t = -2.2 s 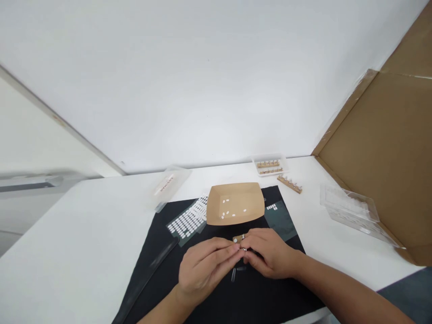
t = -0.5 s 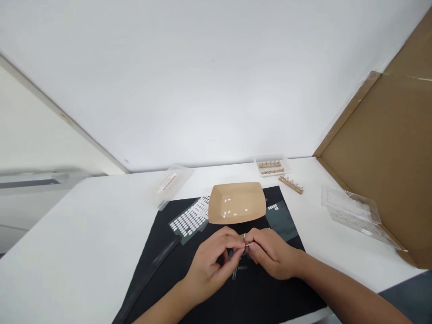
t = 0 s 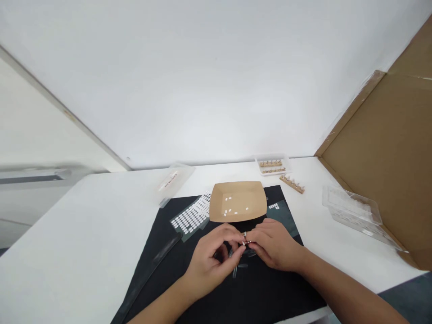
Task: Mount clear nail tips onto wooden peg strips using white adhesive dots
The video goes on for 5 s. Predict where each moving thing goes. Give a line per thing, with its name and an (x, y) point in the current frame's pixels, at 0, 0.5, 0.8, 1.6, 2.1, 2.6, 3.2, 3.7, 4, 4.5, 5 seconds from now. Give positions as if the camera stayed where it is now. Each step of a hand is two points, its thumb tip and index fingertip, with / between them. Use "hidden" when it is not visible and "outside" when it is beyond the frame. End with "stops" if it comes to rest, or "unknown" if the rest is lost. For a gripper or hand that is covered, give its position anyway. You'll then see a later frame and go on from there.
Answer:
left hand: (241, 245)/(245, 241) (243, 248)/(247, 247) (244, 245)/(245, 242) (242, 242)/(243, 241) (241, 243)/(242, 243) (241, 246)/(241, 246) (245, 243)/(242, 246) (247, 244)/(245, 244) (249, 242)/(246, 245) (245, 244)/(240, 247) (243, 249)/(239, 250)
right hand: (249, 245)/(247, 244) (248, 255)/(249, 252) (251, 245)/(249, 247) (249, 240)/(252, 245) (248, 238)/(253, 245) (247, 239)/(251, 245) (247, 240)/(249, 247) (249, 241)/(255, 246) (248, 242)/(254, 245) (290, 192)/(294, 179) (297, 191)/(299, 182)

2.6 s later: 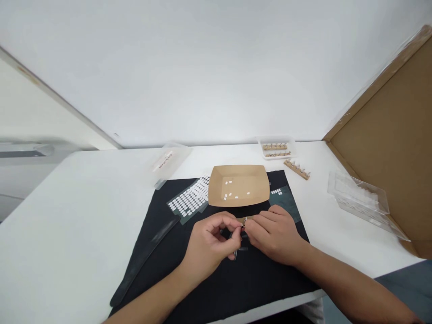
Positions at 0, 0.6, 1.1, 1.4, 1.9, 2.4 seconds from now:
left hand: (242, 232)/(241, 231) (246, 230)/(242, 231) (249, 231)/(245, 229) (250, 229)/(247, 231) (245, 231)/(241, 232) (243, 235)/(239, 236)
right hand: (248, 225)/(252, 231) (248, 227)/(250, 233) (250, 228)/(256, 232) (249, 228)/(255, 230) (295, 178)/(301, 164) (301, 177)/(304, 168)

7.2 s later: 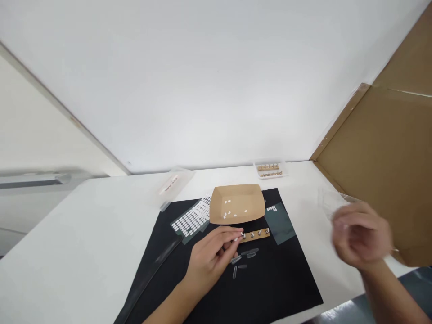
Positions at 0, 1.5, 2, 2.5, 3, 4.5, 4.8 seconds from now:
small metal peg with white adhesive dot: (241, 235) (231, 230) (231, 230) (235, 243) (235, 241) (241, 237) (239, 239)
left hand: (236, 240)/(241, 238) (228, 228)/(232, 227) (228, 227)/(233, 229) (236, 238)/(238, 240) (238, 239)/(236, 245) (235, 238)/(239, 236) (233, 237)/(238, 236)
right hand: (316, 217)/(315, 217) (254, 227)/(253, 227) (251, 236)/(254, 227) (239, 247)/(237, 236) (236, 244)/(239, 242) (243, 242)/(245, 245) (240, 243)/(245, 246)

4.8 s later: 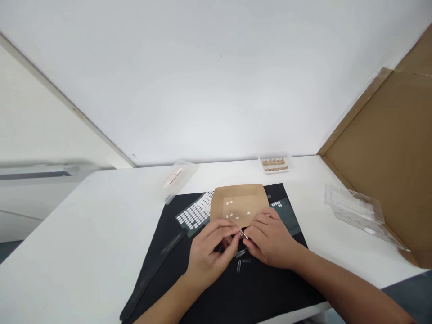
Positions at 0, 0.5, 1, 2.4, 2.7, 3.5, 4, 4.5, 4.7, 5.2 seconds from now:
small metal peg with white adhesive dot: (243, 235) (241, 236) (243, 237) (244, 243) (246, 249) (245, 249) (245, 247) (244, 244) stops
left hand: (237, 233)/(242, 232) (235, 234)/(240, 237) (237, 238)/(241, 241) (237, 246)/(242, 248) (243, 253)/(245, 256) (245, 254)/(239, 251) (243, 252)/(239, 251) (243, 247)/(240, 246) stops

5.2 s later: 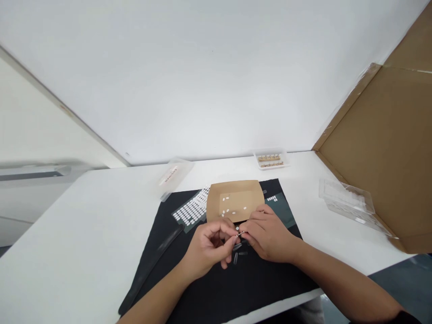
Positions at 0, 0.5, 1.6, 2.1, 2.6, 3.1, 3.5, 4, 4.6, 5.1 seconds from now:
left hand: (237, 238)/(234, 238) (239, 239)/(234, 240) (236, 238)/(232, 243) (236, 234)/(234, 234) (234, 230)/(234, 232) (234, 231)/(234, 235) (233, 229)/(236, 233) (236, 231)/(238, 231) (234, 234)/(237, 234) (234, 234)/(240, 236)

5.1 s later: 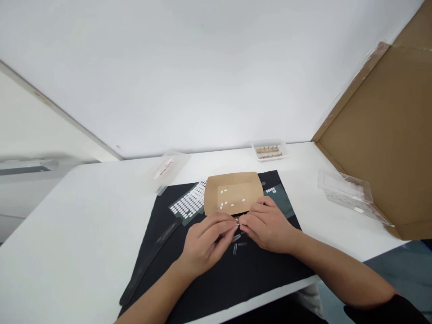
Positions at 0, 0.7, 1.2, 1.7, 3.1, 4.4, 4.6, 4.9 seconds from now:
small metal peg with white adhesive dot: (238, 222) (238, 222) (239, 228) (241, 233) (237, 226) stops
left hand: (232, 226)/(238, 228) (231, 226)/(236, 226) (232, 236)/(237, 230) (236, 239)/(239, 234) (232, 228)/(237, 227) stops
right hand: (242, 224)/(242, 226) (242, 225)/(242, 228) (243, 228)/(243, 233) (242, 233)/(244, 237) (240, 229)/(241, 234) (241, 228)/(243, 234) (241, 228)/(242, 232) (240, 227)/(242, 231)

